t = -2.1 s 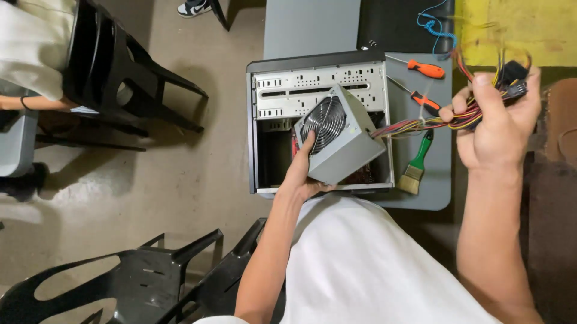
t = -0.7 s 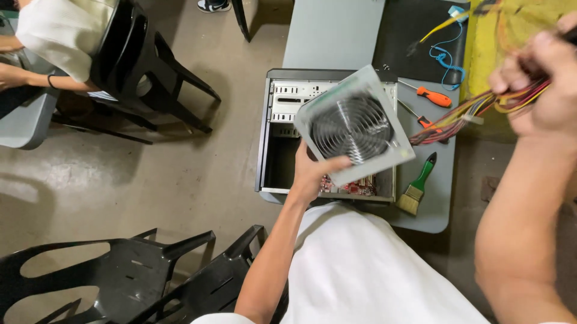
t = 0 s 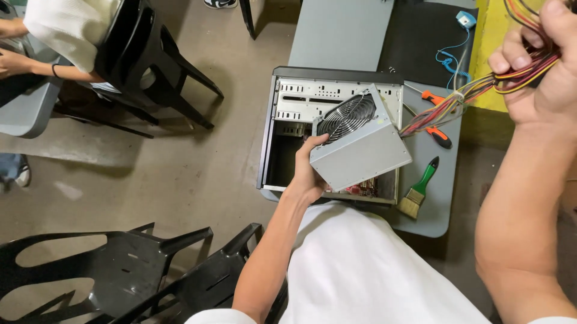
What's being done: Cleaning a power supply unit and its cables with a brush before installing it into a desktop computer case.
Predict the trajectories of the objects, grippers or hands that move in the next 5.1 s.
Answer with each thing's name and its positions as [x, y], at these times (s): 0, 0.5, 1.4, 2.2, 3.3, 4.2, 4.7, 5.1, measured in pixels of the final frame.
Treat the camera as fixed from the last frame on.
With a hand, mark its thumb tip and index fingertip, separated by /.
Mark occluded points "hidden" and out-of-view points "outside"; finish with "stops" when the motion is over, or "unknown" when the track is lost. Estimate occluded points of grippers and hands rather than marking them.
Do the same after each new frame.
gray power supply unit with cables: [359, 139] [347, 143] [371, 154] [394, 154] [337, 120] [352, 111] [359, 113] [308, 121]
left hand: [325, 135]/[331, 150] [319, 137]/[338, 152] [341, 157]/[335, 158] [365, 187]/[337, 125] [295, 135]/[316, 140] [368, 145]/[291, 116] [386, 136]/[304, 107] [312, 163]/[275, 125]
right hand: [550, 6]/[545, 41] outside [472, 175]/[464, 108] [426, 193]/[427, 185] [378, 118]/[383, 94] [352, 50]/[365, 60] [345, 56]/[374, 73] [310, 86]/[348, 80]

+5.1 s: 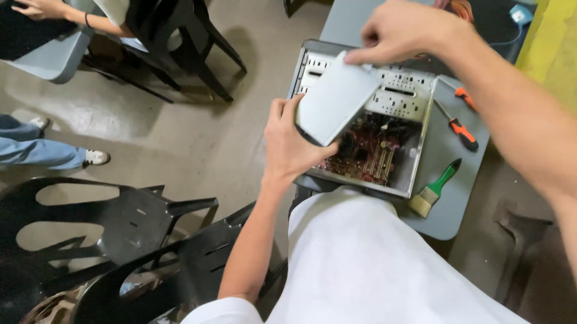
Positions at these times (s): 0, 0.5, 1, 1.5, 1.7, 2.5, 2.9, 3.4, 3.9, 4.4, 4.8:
gray power supply unit with cables: [335, 97] [315, 136] [309, 131] [306, 133] [303, 132] [301, 137] [299, 135] [298, 137] stops
left hand: [334, 141]/[302, 95] [321, 165]/[287, 142] [311, 162]/[286, 138] [313, 162]/[287, 139] [310, 160]/[284, 140] [280, 149]/[287, 159] [281, 150]/[286, 161] [280, 155]/[286, 164] [279, 156]/[279, 166] [282, 155]/[274, 152] [284, 157]/[277, 154]
right hand: [344, 60]/[385, 60] [321, 114]/[338, 96] [313, 113]/[322, 101] [314, 113]/[317, 96] [311, 111]/[313, 97] [306, 118]/[318, 116] [301, 109]/[306, 111] [303, 114]/[306, 115] [299, 129]/[306, 120] [305, 121]/[304, 120] [309, 120]/[307, 119]

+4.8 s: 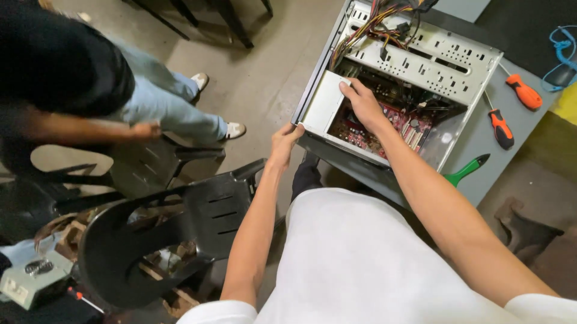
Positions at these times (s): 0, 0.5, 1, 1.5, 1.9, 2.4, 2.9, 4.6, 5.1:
gray power supply unit with cables: [325, 103] [326, 102] [327, 104] [333, 106] [346, 107] [348, 115] [346, 113] hidden hidden
open desktop computer case: [398, 88] [398, 88] [398, 88] [399, 104] [409, 98] [406, 99] [405, 97] [395, 126] [399, 132]
left hand: [307, 120]/[299, 115] [311, 133]/[303, 111] [306, 139]/[300, 114] [330, 124]/[348, 82] [373, 101]/[356, 71] [376, 106]/[360, 91] [371, 99]/[366, 94] unknown
right hand: [342, 83]/[340, 81] [344, 84]/[342, 80] [344, 86]/[340, 87] [376, 161]/[376, 150] [398, 154]/[396, 147] [404, 157]/[408, 143] [406, 155]/[406, 145] [360, 144]/[363, 131] [362, 143]/[365, 136]

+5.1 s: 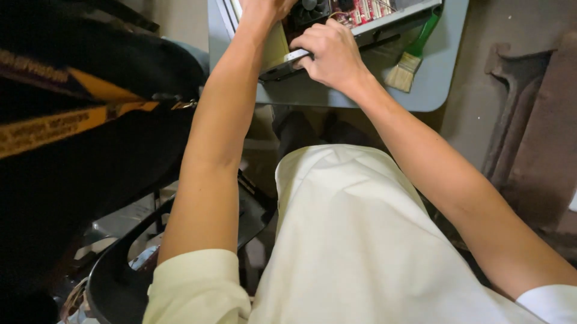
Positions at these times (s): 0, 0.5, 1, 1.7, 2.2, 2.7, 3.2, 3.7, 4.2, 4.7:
gray power supply unit with cables: hidden [262, 33] [255, 41] [255, 40] [263, 39] [261, 39] [252, 32] [251, 35] stops
open desktop computer case: [329, 22] [333, 14] [327, 22] [328, 21] [337, 16] [335, 17] [317, 6] [303, 4] [316, 5] outside
right hand: [297, 60]/[295, 50] [262, 5]/outside [242, 16]/[261, 4] [240, 16]/[253, 17] [244, 17]/[255, 12] [246, 18]/[254, 8] [242, 24]/outside [238, 22]/outside [240, 26]/[246, 2] [241, 25]/outside

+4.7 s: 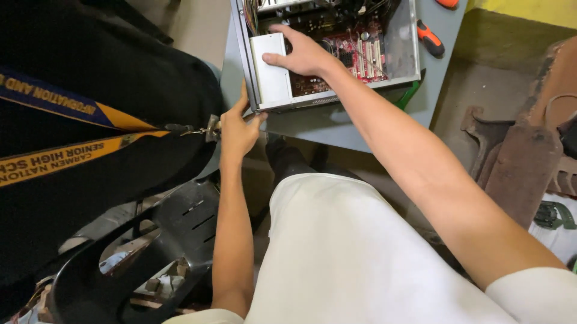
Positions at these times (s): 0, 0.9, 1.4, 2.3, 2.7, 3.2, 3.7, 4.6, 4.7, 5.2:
gray power supply unit with cables: [271, 70] [277, 63] [269, 66] [268, 52] stops
open desktop computer case: [328, 47] [322, 22] [314, 30] stops
orange and black screwdriver: [427, 36] [427, 36] [427, 36] [427, 36] [427, 36] [427, 36] [432, 22] [436, 145] [429, 156] [398, 184]
small metal screw: hidden hidden hidden hidden hidden hidden hidden [362, 78] [348, 96] [333, 124]
left hand: [264, 113]/[244, 77] [257, 23]/[240, 20] [258, 22]/[234, 16] outside outside outside outside [357, 73]/[358, 71] [347, 91]/[347, 89] [333, 121]/[331, 119]
right hand: [264, 59]/[274, 26] [397, 87]/[413, 64] outside [463, 153]/[463, 148] [457, 144]/[457, 140] [453, 25]/[457, 13] [442, 27]/[445, 11] [463, 153]/[459, 141] [456, 168]/[448, 156] [407, 208]/[413, 190]

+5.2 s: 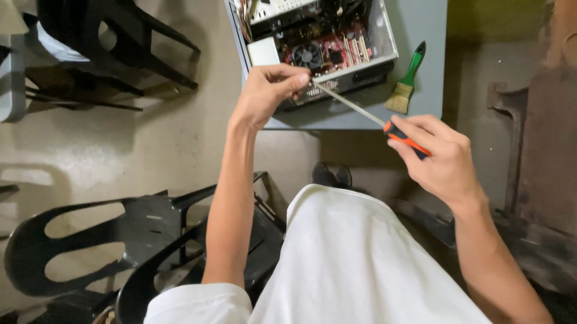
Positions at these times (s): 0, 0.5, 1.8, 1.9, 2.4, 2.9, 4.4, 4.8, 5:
gray power supply unit with cables: [263, 54] [270, 63] [268, 74] [268, 76] [269, 78] [268, 77] [271, 74] [272, 76] [268, 63]
orange and black screwdriver: [386, 127] [373, 142] [348, 158] [348, 158] [353, 157] stops
small metal screw: [311, 81] [329, 86] [306, 114] [307, 112] [312, 106] [316, 105] [314, 106] [310, 107] [308, 110]
left hand: [310, 77]/[309, 78] [289, 86]/[277, 33] [299, 52]/[272, 38] [293, 55]/[267, 49] [288, 53]/[275, 28] [273, 33]/[270, 36] [279, 85]/[266, 58] [292, 68]/[281, 37] [251, 62]/[245, 48]
right hand: [393, 138]/[392, 119] [383, 151]/[377, 136] [356, 165]/[351, 154] [356, 165]/[352, 154] [360, 163]/[357, 151] stops

